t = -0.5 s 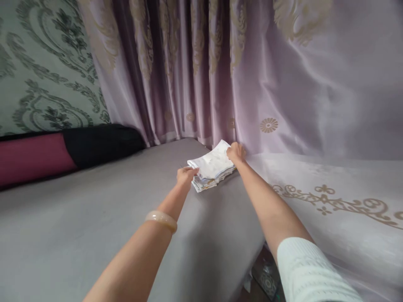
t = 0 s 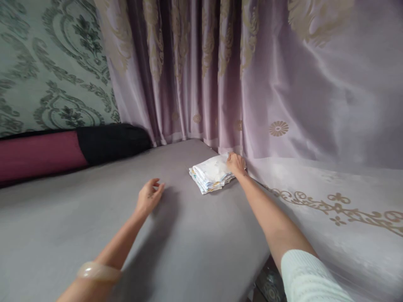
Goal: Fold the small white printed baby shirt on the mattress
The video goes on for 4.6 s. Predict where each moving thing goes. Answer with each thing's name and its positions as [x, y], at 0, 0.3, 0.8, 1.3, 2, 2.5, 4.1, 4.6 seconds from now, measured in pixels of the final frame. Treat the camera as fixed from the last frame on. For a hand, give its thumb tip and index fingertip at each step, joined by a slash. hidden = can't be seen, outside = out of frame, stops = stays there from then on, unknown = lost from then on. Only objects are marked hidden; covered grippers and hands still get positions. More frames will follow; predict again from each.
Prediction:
left hand: [164, 184]/[160, 181] [107, 214]/[104, 204] [96, 219]/[90, 211] [96, 219]/[90, 210] [97, 217]/[93, 209] [95, 214]/[91, 207] unknown
right hand: [230, 157]/[229, 157] [221, 155]/[219, 157] [222, 156]/[221, 158] [206, 164]/[211, 159] [191, 175]/[193, 166] [176, 182]/[177, 171] [65, 260]/[76, 236] [62, 261]/[71, 237]

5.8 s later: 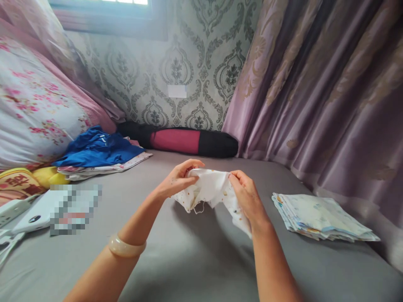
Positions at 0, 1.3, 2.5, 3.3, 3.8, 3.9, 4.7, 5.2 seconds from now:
white printed baby shirt: [211, 190] [216, 199] [201, 179] [201, 172] [200, 171] [202, 174] [201, 175] [200, 180]
left hand: [200, 180]/[204, 167] [197, 202]/[193, 206] [174, 158]/[171, 156] unknown
right hand: [229, 174]/[225, 179] [224, 179]/[225, 180] [243, 161]/[240, 164] [234, 154]/[232, 157] [233, 155]/[231, 158] [234, 155]/[232, 157] [237, 151]/[234, 154] [229, 155]/[228, 156]

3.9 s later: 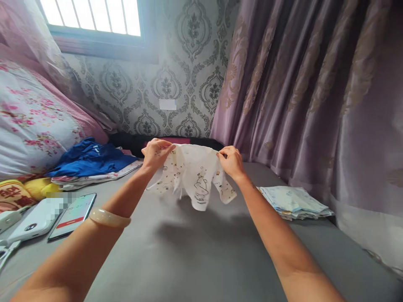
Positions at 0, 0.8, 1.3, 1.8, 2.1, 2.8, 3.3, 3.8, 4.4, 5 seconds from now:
white printed baby shirt: [193, 172] [193, 172] [192, 176] [186, 186] [182, 211] [190, 216] [190, 205] [191, 205] [190, 201] [190, 200]
left hand: [174, 146]/[172, 147] [178, 150]/[176, 152] [177, 151]/[177, 151] [166, 160]/[166, 159] [158, 163]/[158, 165] [177, 183]/[177, 185] [180, 177]/[179, 179] [181, 177]/[179, 179] [174, 175]/[167, 184] [150, 197]/[146, 198]
right hand: [218, 153]/[217, 155] [220, 150]/[218, 152] [214, 153]/[214, 154] [217, 162]/[215, 163] [213, 165]/[212, 169] [205, 185]/[206, 187] [204, 179]/[205, 182] [203, 178]/[205, 179] [214, 174]/[215, 184] [234, 196]/[235, 196]

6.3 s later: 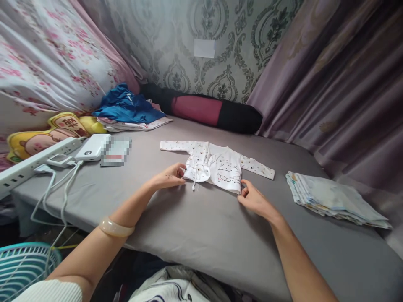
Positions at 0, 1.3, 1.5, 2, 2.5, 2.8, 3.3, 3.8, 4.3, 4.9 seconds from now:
left hand: [185, 181]/[187, 170] [212, 166]/[210, 168] [204, 164]/[203, 167] [213, 175]/[208, 173] [214, 171]/[214, 176] [212, 180]/[215, 185] [187, 163]/[189, 161] [186, 166]/[187, 162] [195, 165]/[198, 159] [207, 171]/[204, 162]
right hand: [240, 197]/[239, 183] [212, 182]/[210, 177] [212, 177]/[211, 176] [219, 166]/[217, 168] [218, 164]/[216, 166] [215, 167]/[214, 169] unknown

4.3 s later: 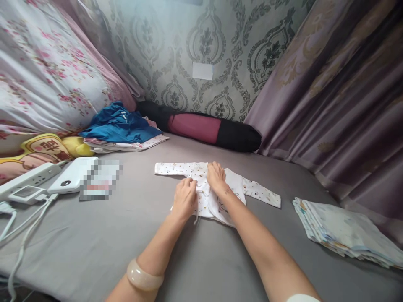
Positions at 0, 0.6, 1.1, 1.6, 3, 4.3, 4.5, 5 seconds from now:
left hand: [193, 194]/[197, 185] [207, 200]/[204, 187] [209, 197]/[203, 202] [208, 201]/[204, 203] [209, 200]/[205, 198] [239, 212]/[240, 206] [238, 213]/[239, 203] [226, 204]/[217, 189]
right hand: [210, 170]/[206, 169] [193, 166]/[198, 162] [217, 171]/[212, 169] [221, 178]/[218, 175] [248, 200]/[245, 201] [251, 194]/[242, 191] [250, 191]/[241, 187] [220, 177]/[223, 171]

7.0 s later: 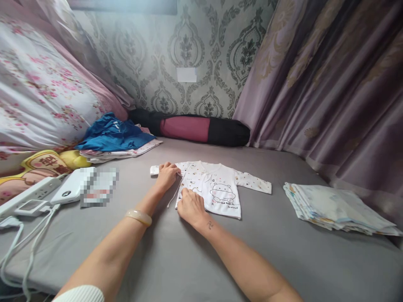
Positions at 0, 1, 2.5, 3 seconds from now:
right hand: [184, 201]/[181, 197] [188, 185]/[189, 175] [227, 192]/[227, 184] [232, 191]/[232, 186]

